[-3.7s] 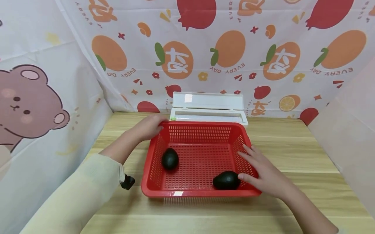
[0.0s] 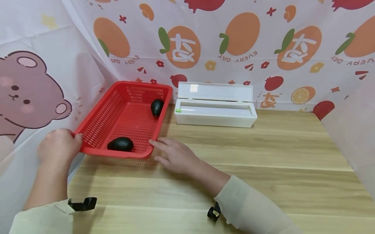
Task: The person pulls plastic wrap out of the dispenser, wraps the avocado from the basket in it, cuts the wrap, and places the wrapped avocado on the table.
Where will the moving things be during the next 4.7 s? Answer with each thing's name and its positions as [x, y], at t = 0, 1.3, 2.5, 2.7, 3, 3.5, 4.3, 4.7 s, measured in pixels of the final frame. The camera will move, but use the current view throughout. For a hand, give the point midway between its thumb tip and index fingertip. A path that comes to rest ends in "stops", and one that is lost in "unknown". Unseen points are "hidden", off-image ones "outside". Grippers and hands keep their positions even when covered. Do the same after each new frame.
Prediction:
red plastic basket: [125, 120] [117, 122] stops
left hand: [64, 139] [120, 108] [177, 110] [176, 110] [177, 112] [176, 114] [175, 114] [177, 111]
right hand: [142, 150] [199, 121] [236, 114] [236, 114] [237, 115] [238, 114] stops

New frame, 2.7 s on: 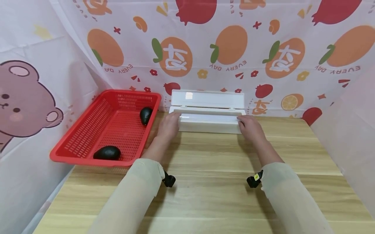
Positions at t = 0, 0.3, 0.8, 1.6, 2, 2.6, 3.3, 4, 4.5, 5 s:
left hand: [169, 116] [170, 118] [170, 120] [168, 120] [170, 118] [169, 112] [169, 108] [169, 105] [169, 103] [169, 102]
right hand: [228, 120] [229, 121] [230, 120] [231, 118] [231, 118] [232, 116] [232, 112] [231, 112] [231, 112] [234, 110]

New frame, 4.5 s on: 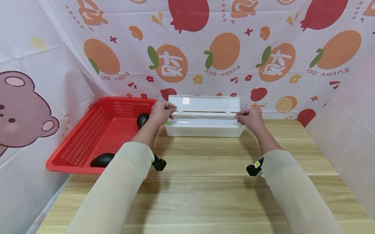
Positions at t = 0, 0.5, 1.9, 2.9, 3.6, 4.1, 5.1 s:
clear plastic wrap sheet: [206, 116] [206, 116] [206, 112] [207, 109] [208, 107] [209, 104] [209, 99]
left hand: [166, 108] [165, 107] [164, 101] [164, 94] [164, 88] [164, 82] [162, 71]
right hand: [227, 116] [229, 113] [232, 106] [234, 99] [236, 94] [237, 90] [241, 79]

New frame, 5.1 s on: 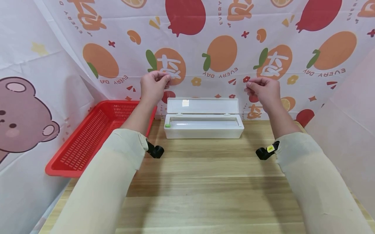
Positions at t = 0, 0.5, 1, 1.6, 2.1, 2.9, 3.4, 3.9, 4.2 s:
clear plastic wrap sheet: [207, 101] [207, 99] [207, 96] [207, 93] [207, 89] [207, 83] [208, 79] stops
left hand: [160, 74] [160, 69] [160, 62] [158, 54] [157, 47] [153, 34] [149, 24] [148, 18] [147, 19]
right hand: [238, 81] [239, 75] [240, 70] [243, 61] [247, 52] [251, 40] [254, 31] [258, 25] [259, 26]

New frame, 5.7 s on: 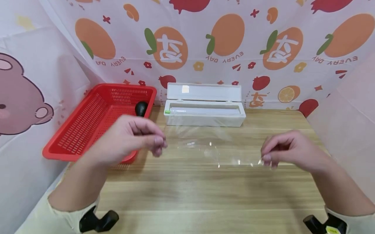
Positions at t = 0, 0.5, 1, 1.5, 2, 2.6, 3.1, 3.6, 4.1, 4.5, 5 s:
clear plastic wrap sheet: [210, 140] [206, 158] stops
left hand: [154, 141] [163, 181] [162, 187] [162, 198] [159, 182] [158, 186] [161, 194] [160, 192] [155, 189] [169, 160] [172, 149]
right hand: [256, 158] [235, 191] [233, 195] [230, 198] [233, 204] [229, 194] [231, 198] [231, 196] [232, 197] [226, 183] [221, 155]

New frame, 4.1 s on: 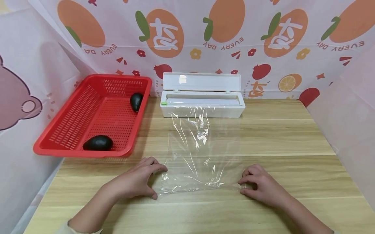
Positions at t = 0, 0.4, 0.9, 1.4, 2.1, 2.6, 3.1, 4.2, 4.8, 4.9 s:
dark green avocado: [98, 143] [98, 143] [98, 143] [98, 143] [100, 142] [102, 142] [109, 140] [152, 116] [206, 143] [207, 147]
left hand: [152, 184] [166, 154] [169, 143] [170, 140] [115, 125] [102, 144] [107, 144] [153, 118] [204, 146] [206, 150]
right hand: [231, 190] [225, 176] [220, 148] [226, 174] [227, 183] stops

